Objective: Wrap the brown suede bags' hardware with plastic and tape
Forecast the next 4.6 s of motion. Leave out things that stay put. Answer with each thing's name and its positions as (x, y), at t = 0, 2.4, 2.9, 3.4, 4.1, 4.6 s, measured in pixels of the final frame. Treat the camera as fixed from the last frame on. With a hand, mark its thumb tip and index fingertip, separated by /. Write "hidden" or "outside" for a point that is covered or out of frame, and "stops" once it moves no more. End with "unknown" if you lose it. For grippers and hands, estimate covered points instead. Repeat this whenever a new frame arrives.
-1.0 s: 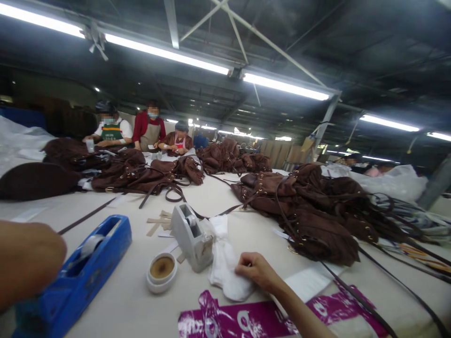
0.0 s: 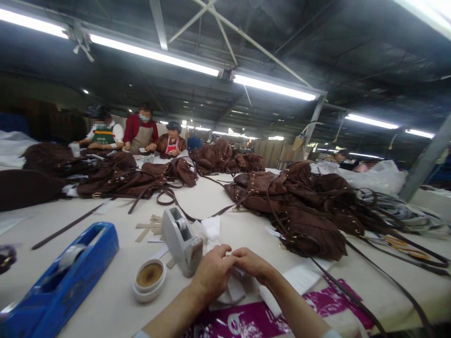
translucent plastic sleeve: (233, 280) hidden outside outside outside outside
left hand: (233, 272)/(238, 264) (157, 282)/(155, 280) (185, 318)/outside (184, 336)/outside outside outside

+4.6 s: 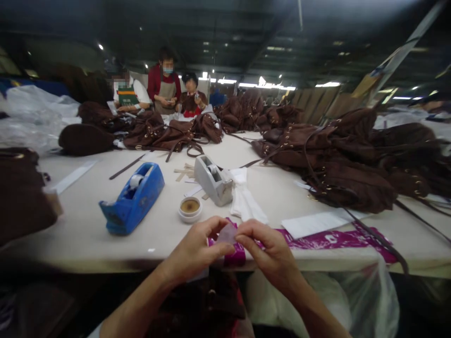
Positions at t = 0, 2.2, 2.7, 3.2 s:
brown suede bag with strap and metal clasp: (215, 302) hidden hidden (191, 217)

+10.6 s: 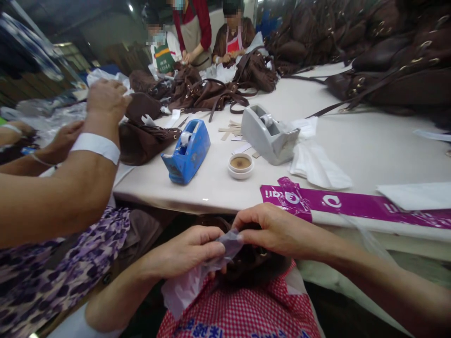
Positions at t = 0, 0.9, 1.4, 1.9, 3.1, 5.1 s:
brown suede bag with strap and metal clasp: (250, 261) (255, 264) (246, 261) (244, 267) (211, 284) (250, 252)
translucent plastic sleeve: (201, 272) (202, 266) (197, 248) (212, 244) (195, 263) (301, 204)
left hand: (231, 250)/(229, 259) (241, 252)/(235, 267) (225, 234)/(221, 250) (228, 238)/(211, 252) (221, 244)/(226, 231) (286, 206)/(284, 219)
right hand: (241, 239)/(231, 242) (251, 245)/(256, 256) (250, 240)/(251, 246) (252, 254)/(238, 242) (213, 265)/(205, 227) (331, 211)/(295, 208)

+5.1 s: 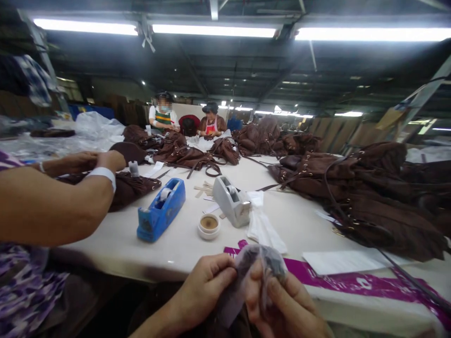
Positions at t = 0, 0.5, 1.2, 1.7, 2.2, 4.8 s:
brown suede bag with strap and metal clasp: (211, 321) (189, 308) (202, 318) (212, 311) (204, 326) hidden
translucent plastic sleeve: (250, 268) (234, 277) (220, 290) (223, 283) (223, 293) hidden
left hand: (241, 269)/(240, 283) (232, 295)/(234, 304) (210, 292)/(222, 302) (209, 318)/(225, 314) (220, 313)/(231, 315) unknown
right hand: (264, 272)/(246, 271) (236, 275)/(223, 261) (223, 296)/(228, 308) (223, 293)/(219, 293) (223, 301)/(216, 296) (200, 198)/(201, 199)

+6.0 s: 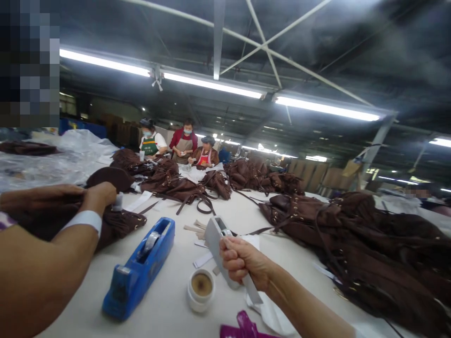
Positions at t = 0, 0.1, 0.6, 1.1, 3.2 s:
beige paper strip: (247, 280) (257, 299) outside outside hidden
left hand: (208, 308)/(211, 303) outside outside outside outside
right hand: (224, 240)/(225, 247) (233, 260)/(232, 262) outside outside unknown

